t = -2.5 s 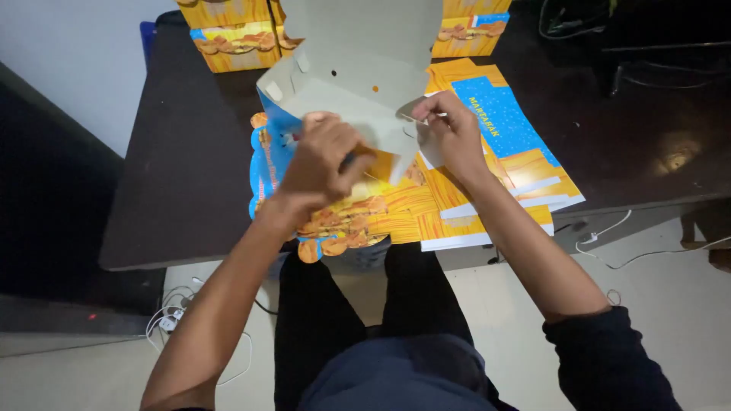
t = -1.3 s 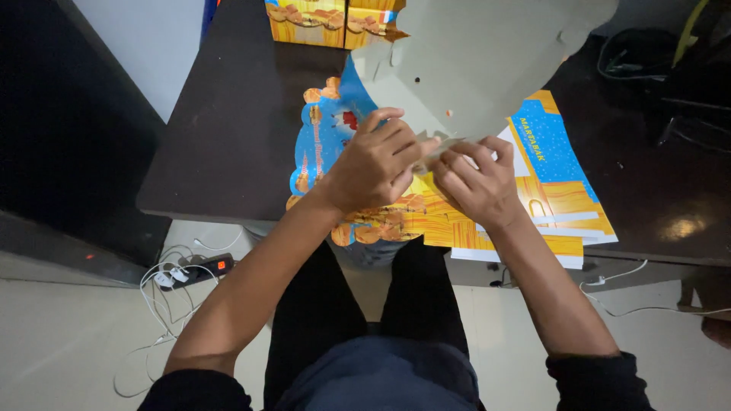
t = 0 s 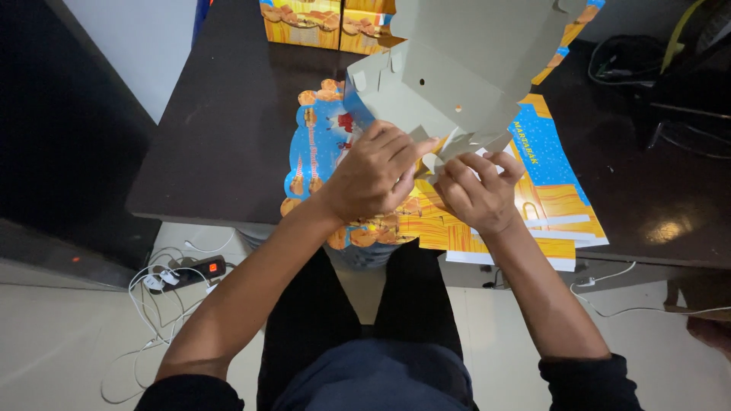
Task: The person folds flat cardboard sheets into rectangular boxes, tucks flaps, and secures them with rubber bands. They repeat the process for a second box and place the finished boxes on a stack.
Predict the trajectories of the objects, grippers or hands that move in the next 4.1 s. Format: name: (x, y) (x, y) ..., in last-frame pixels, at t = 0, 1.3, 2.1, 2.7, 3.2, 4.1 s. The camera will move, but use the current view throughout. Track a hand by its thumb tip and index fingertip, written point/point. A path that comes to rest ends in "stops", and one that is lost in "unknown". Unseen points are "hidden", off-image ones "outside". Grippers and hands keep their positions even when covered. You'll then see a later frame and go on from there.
left hand: (412, 163)/(439, 142) (435, 184)/(445, 146) (406, 152)/(419, 137) (392, 135)/(406, 119) (407, 139)/(439, 121) (411, 151)/(430, 148)
right hand: (440, 168)/(444, 179) (439, 163)/(440, 173) (455, 143)/(457, 143) (503, 147)/(471, 138) (449, 143)/(451, 147) (448, 154)/(455, 154)

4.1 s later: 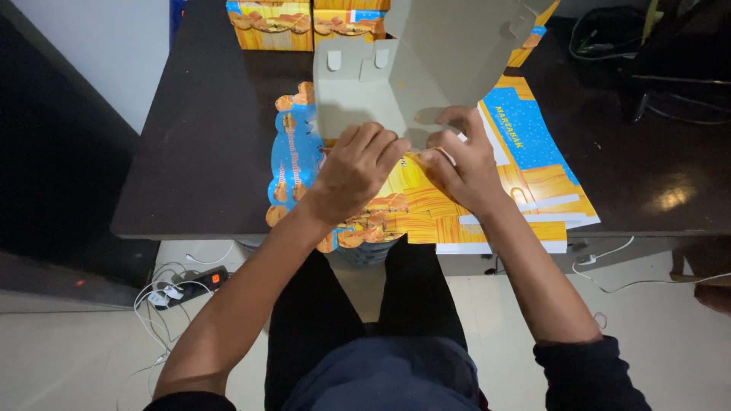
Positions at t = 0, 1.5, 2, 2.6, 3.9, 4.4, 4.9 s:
yellow and blue cardboard box: (405, 97) (394, 91) (393, 88) (378, 89) (383, 100) (382, 104) (413, 100)
left hand: (390, 148)/(407, 144) (430, 135)/(419, 126) (421, 124)/(428, 126) (420, 135)/(420, 137) (436, 146)/(434, 148) (435, 163)/(432, 145) (423, 175)/(421, 145)
right hand: (425, 148)/(433, 147) (437, 147)/(437, 129) (420, 170)/(408, 154) (422, 151)/(417, 151) (431, 152)/(432, 147) (439, 147)/(441, 144) (500, 132)/(516, 137)

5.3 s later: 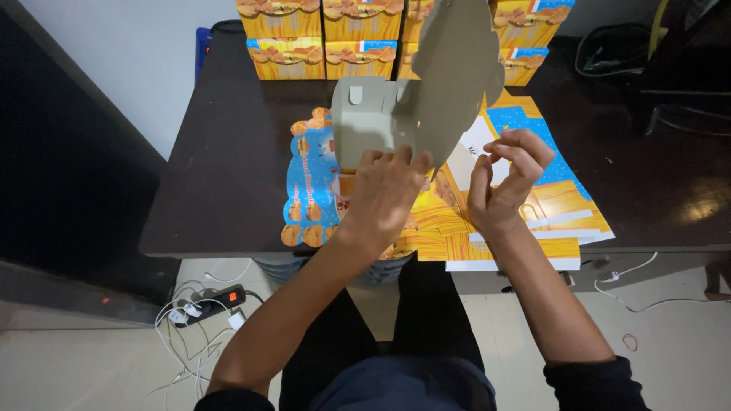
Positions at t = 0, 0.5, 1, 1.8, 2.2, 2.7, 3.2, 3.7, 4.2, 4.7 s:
yellow and blue cardboard box: (411, 120) (402, 115) (398, 124) (401, 115) (443, 93) (408, 76) (412, 92) (396, 97) (397, 90) (389, 90)
left hand: (420, 188)/(421, 169) (413, 181)/(409, 167) (408, 219)/(398, 155) (446, 117)/(442, 83) (485, 108)/(504, 96) (455, 117)/(453, 68) (462, 69)/(443, 91) (433, 98)/(422, 110) (431, 91)/(421, 101) (429, 96)/(424, 102)
right hand: (491, 152)/(497, 152) (489, 152)/(493, 145) (483, 148)/(502, 140) (483, 132)/(498, 118) (516, 102)/(559, 55) (457, 121)/(485, 71) (480, 95)/(483, 95) (460, 85)/(467, 94) (455, 90)/(462, 101) (434, 96)/(444, 102)

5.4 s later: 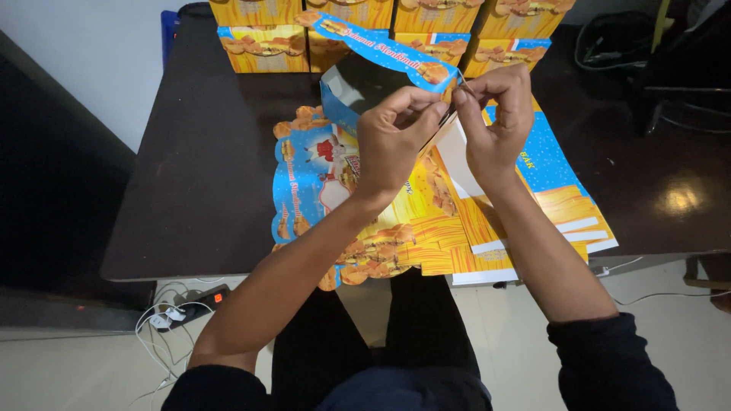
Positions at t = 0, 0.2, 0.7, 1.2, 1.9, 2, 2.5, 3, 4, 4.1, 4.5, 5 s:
yellow and blue cardboard box: (388, 91) (387, 92) (380, 94) (380, 96) (383, 92) (383, 93) (380, 96) (383, 94) (392, 93) (395, 92) (416, 87) (415, 90)
left hand: (445, 103)/(446, 107) (442, 104)/(446, 101) (441, 102)/(439, 104) (445, 109)/(441, 101) (445, 107)/(439, 104) (441, 105)/(437, 104) (446, 108)/(437, 110) (438, 106)/(438, 113) (437, 107)/(436, 114) (430, 104)/(424, 122) (420, 105)/(430, 106) (442, 110)/(429, 100)
right hand: (460, 85)/(470, 96) (458, 89)/(467, 101) (459, 87)/(469, 98) (453, 91)/(462, 98) (454, 95)/(467, 103) (457, 91)/(466, 102) (454, 95)/(465, 103) (454, 97)/(466, 102) (442, 114)/(457, 110) (440, 123)/(449, 111) (439, 117)/(452, 82) (440, 116)/(446, 83)

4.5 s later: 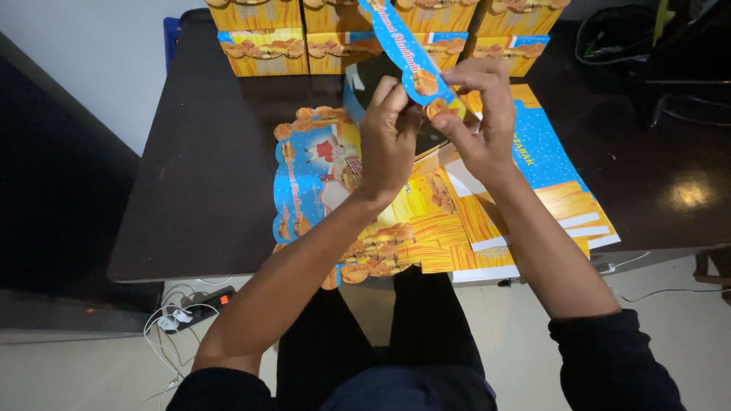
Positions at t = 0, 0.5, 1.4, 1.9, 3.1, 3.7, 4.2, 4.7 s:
yellow and blue cardboard box: (411, 86) (410, 89) (407, 93) (436, 91) (443, 76) (460, 62) (448, 89) (428, 92)
left hand: (417, 103)/(426, 104) (438, 108)/(425, 99) (452, 118)/(445, 128) (406, 102)/(423, 79) (460, 138)/(444, 75) (423, 101)/(431, 64) (441, 120)/(446, 69) (451, 118)/(451, 101)
right hand: (435, 115)/(447, 80) (436, 114)/(441, 81) (505, 80)/(471, 61) (523, 59)/(526, 28) (498, 126)/(468, 80) (519, 66)/(515, 67) (479, 122)/(490, 108) (450, 127)/(455, 140)

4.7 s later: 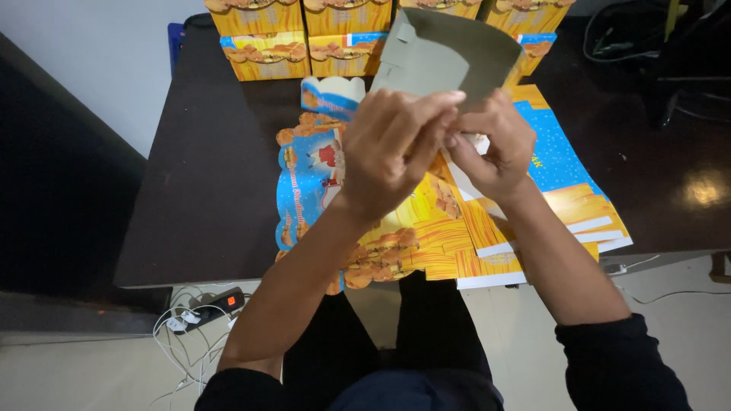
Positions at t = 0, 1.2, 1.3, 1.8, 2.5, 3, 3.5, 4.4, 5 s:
left hand: (451, 118)/(451, 100) (451, 110)/(438, 111) (446, 107)/(448, 100) (440, 113)/(443, 94) (433, 120)/(452, 92) (443, 123)/(456, 95) (441, 125)/(458, 95) (442, 127)/(457, 85) (440, 124)/(454, 85)
right hand: (451, 126)/(457, 140) (454, 126)/(456, 129) (455, 126)/(462, 126) (460, 119)/(467, 119) (460, 119)/(461, 118) (465, 114)/(461, 119) (460, 112)/(457, 112) (458, 109)/(466, 108) (447, 114)/(456, 113)

